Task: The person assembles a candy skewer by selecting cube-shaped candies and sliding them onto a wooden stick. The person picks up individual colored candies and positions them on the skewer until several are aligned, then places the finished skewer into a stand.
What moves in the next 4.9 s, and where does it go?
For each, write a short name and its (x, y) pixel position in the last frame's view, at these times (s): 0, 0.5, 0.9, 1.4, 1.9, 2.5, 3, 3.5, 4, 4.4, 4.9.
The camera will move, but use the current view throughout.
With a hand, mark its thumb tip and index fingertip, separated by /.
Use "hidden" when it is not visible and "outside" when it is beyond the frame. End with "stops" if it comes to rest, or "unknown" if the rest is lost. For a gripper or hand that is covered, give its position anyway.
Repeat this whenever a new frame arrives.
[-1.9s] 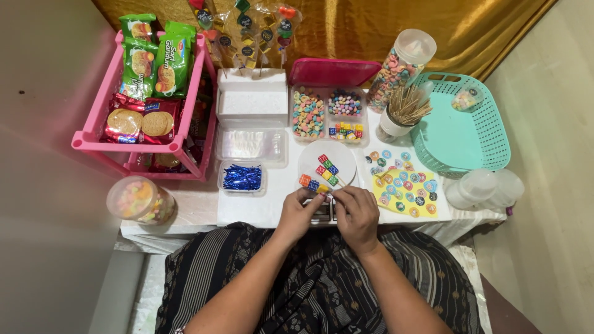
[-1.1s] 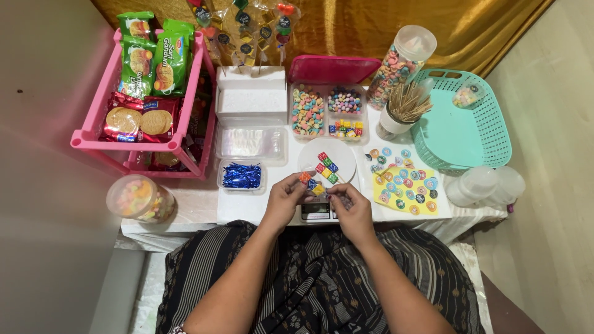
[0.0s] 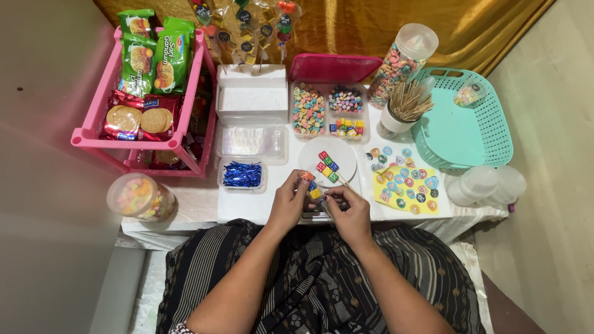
left hand: (306, 179)/(313, 177) (312, 181)/(315, 181) (304, 178)/(307, 180) (323, 194)/(314, 171) (322, 196)/(314, 172) (326, 200)/(323, 174) (324, 203)/(320, 176) (319, 191)/(306, 170) (322, 192)/(311, 175) (318, 189)/(317, 180) (322, 200)/(319, 191)
right hand: (327, 198)/(324, 194) (332, 196)/(329, 193) (314, 203)/(314, 198) (326, 196)/(325, 191) (331, 196)/(325, 190) (331, 195)/(330, 191) (333, 194)/(333, 193) (322, 199)/(327, 190) (323, 197)/(323, 192) (332, 193)/(331, 189) (326, 197)/(327, 193)

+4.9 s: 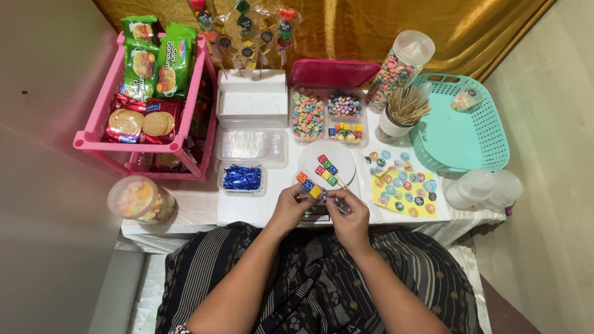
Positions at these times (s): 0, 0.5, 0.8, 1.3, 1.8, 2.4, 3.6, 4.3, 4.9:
wrapped candy skewer with orange, blue and yellow cubes: (316, 192) (320, 188) (323, 185) (322, 187) (320, 189) (324, 185) (318, 189) (319, 199) (320, 204)
left hand: (321, 202)/(319, 193) (328, 201)/(323, 196) (326, 202)/(328, 196) (326, 201)/(325, 198) (323, 196)/(322, 202) (322, 196)/(327, 196) (313, 190)/(308, 179) (315, 196)/(312, 188) (308, 185)/(313, 190)

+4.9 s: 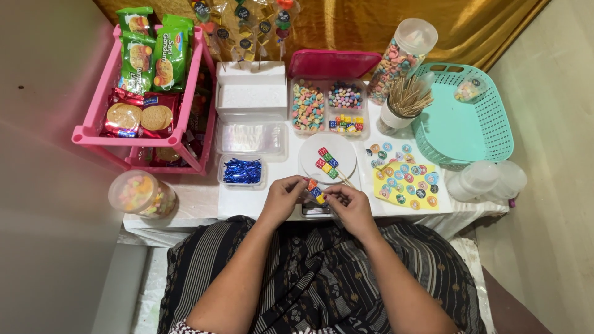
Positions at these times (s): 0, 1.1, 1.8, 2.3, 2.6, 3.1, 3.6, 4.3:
wrapped candy skewer with orange, blue and yellow cubes: (320, 198) (301, 195) (309, 190) (308, 187) (307, 186) (300, 177) (302, 178) (305, 179)
left hand: (308, 179)/(313, 184) (292, 169)/(295, 176) (302, 180)/(297, 163) (312, 186)/(301, 169) (309, 185)/(301, 172) (301, 177)/(293, 166) (275, 167)/(292, 168) (293, 171)/(294, 163)
right hand: (324, 197)/(323, 191) (321, 213)/(314, 208) (331, 204)/(324, 200) (332, 200)/(324, 194) (331, 200)/(324, 193) (336, 196)/(330, 189) (338, 195)/(332, 190) (342, 196)/(334, 193)

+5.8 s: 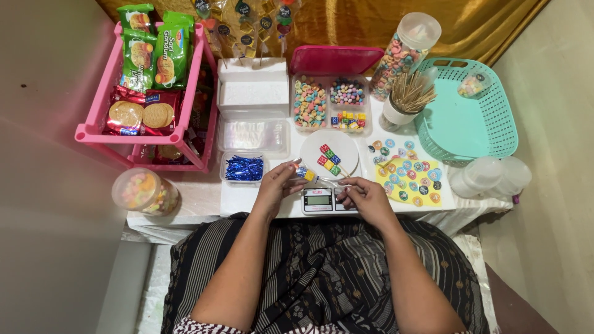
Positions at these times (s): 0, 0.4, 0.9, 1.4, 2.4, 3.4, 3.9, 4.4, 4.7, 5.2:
wrapped candy skewer with orange, blue and yellow cubes: (309, 175) (308, 176) (316, 181) (316, 184) (328, 189) (331, 194) (330, 191) (326, 193) (324, 194) (321, 192)
left hand: (293, 167)/(298, 162) (297, 172)/(296, 163) (313, 184)/(309, 164) (314, 182)/(310, 162) (327, 194)/(321, 176) (329, 190)/(326, 174) (324, 185)/(324, 172) (320, 183)/(322, 174) (319, 181)/(322, 174) (313, 180)/(317, 176)
right hand: (348, 191)/(339, 183) (377, 176)/(369, 171) (400, 172)/(400, 167) (398, 172)/(397, 169) (332, 184)/(334, 176) (328, 181)/(329, 177) (332, 183)/(335, 180) (339, 182)/(333, 176) (362, 176)/(357, 166) (395, 169)/(397, 166)

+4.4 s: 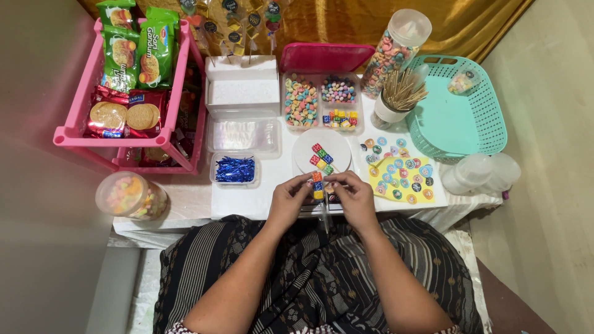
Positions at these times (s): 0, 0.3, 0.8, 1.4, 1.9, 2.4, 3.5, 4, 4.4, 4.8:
round black sticker: (416, 186) (416, 186) (416, 186) (416, 186) (418, 185) (327, 177) (319, 177) (321, 177) (315, 186) (314, 187)
right hand: (331, 183)/(325, 177) (354, 175)/(349, 166) (387, 167)/(389, 164) (427, 171)/(424, 166) (422, 186)/(422, 184) (330, 183)/(327, 171) (320, 183)/(320, 179) stops

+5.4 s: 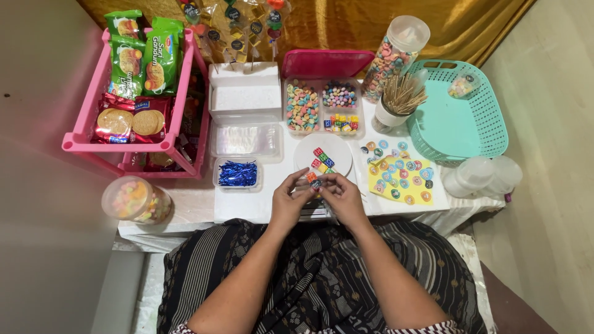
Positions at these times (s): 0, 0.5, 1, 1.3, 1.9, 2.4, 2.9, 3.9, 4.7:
wrapped candy skewer with orange, blue and yellow cubes: (319, 190) (319, 196) (320, 197) (316, 195) (318, 200) (309, 186) (324, 169) (290, 174) (282, 168)
round black sticker: (316, 184) (316, 189) (317, 191) (313, 188) (316, 192) (305, 178) (324, 159) (285, 165) (272, 161)
left hand: (316, 190)/(307, 168) (317, 193)/(309, 170) (315, 191)/(309, 169) (309, 189)/(298, 164) (310, 185)/(312, 180) (296, 176)/(297, 166) (320, 199)/(323, 187) (299, 175)/(292, 172) (280, 168)/(275, 167)
right hand: (317, 190)/(318, 176) (318, 187)/(317, 180) (319, 185)/(320, 180) (316, 189)/(317, 180) (318, 184)/(316, 181) (316, 194)/(315, 184) (328, 179)/(330, 172) (309, 197)/(308, 185) (319, 192)/(314, 188)

